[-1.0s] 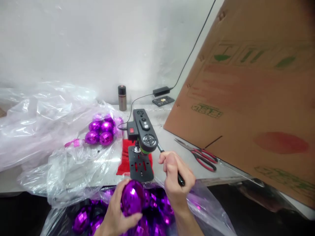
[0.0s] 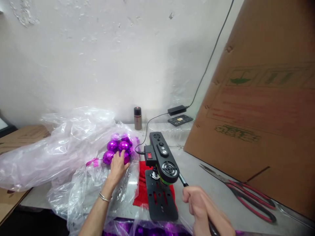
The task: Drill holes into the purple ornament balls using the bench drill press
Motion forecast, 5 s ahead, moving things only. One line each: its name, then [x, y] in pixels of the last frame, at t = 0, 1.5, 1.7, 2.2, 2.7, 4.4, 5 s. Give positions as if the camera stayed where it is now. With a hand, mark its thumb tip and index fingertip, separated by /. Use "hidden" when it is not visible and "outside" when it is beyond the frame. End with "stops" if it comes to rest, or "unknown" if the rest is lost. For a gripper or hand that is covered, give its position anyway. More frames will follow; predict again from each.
purple faceted ornament ball: [124, 157] [155, 195] [144, 188] [156, 193] [162, 194] [162, 194] [158, 216]
drill press lever with black grip: [195, 203] [200, 206] [200, 205] [201, 205] [200, 207] [193, 212] [198, 207]
left hand: [131, 160]/[125, 150] [159, 202]/[146, 183] [140, 185]/[142, 182] [159, 195]/[147, 180] [166, 203]/[154, 182] [166, 203]/[155, 182] [163, 230]/[149, 199]
right hand: [191, 194]/[188, 210] [192, 191]/[192, 214] [192, 191]/[194, 214] [193, 192]/[193, 212] [193, 197]/[191, 215] [194, 210]/[187, 230] [195, 192]/[188, 211]

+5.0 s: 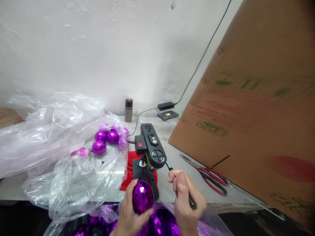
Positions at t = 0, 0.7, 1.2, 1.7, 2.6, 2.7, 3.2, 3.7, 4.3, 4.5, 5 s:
purple faceted ornament ball: [99, 147] [99, 147] [104, 146] [137, 176] [146, 180] stops
drill press lever with black grip: [180, 185] [179, 184] [179, 184] [182, 183] [182, 182] [183, 182] [177, 184] [177, 186] [177, 187] [177, 188] [173, 191]
left hand: [146, 208]/[135, 184] [98, 142]/[94, 142] [104, 142]/[105, 144] [140, 179]/[130, 166] [150, 188]/[142, 168] [150, 187]/[143, 169] stops

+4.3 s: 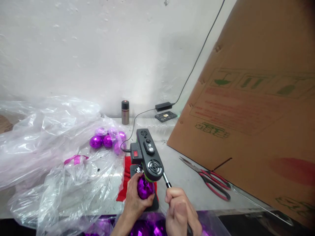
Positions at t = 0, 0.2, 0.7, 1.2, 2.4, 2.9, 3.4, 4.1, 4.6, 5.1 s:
purple faceted ornament ball: [96, 142] [96, 142] [96, 142] [96, 142] [96, 142] [98, 140] [110, 172] [141, 187] [143, 191] [145, 187]
drill press lever with black grip: [176, 202] [176, 203] [172, 205] [181, 197] [178, 201] [178, 198] [179, 195] [182, 198] stops
left hand: [149, 193]/[141, 175] [149, 193]/[141, 175] [149, 193]/[141, 174] [148, 192]/[141, 174] [128, 184]/[133, 184] [102, 141]/[95, 136] [98, 168]/[112, 172] [142, 195]/[135, 175] [144, 199]/[139, 178] [149, 195]/[139, 174]
right hand: [179, 198]/[169, 215] [180, 199]/[170, 218] [175, 203]/[166, 219] [178, 183]/[173, 206] [173, 194]/[170, 212] unknown

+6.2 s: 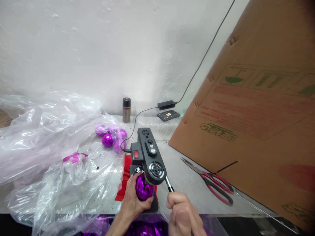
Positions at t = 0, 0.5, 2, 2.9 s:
purple faceted ornament ball: [108, 140] [108, 140] [108, 140] [108, 171]

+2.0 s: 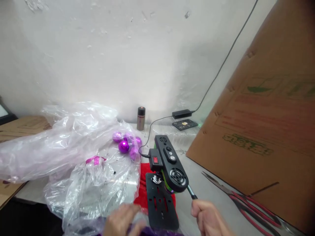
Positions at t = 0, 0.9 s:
purple faceted ornament ball: [124, 146] [126, 175]

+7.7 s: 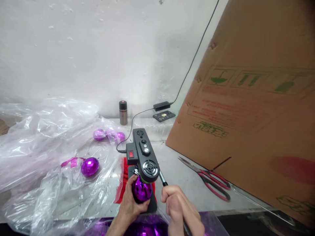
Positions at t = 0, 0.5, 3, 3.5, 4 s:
purple faceted ornament ball: hidden hidden hidden [98, 139] [105, 182]
left hand: [146, 197]/[135, 177] [146, 199]/[136, 177] [124, 136]/[121, 134] [93, 136]/[94, 136] [95, 177]/[105, 172]

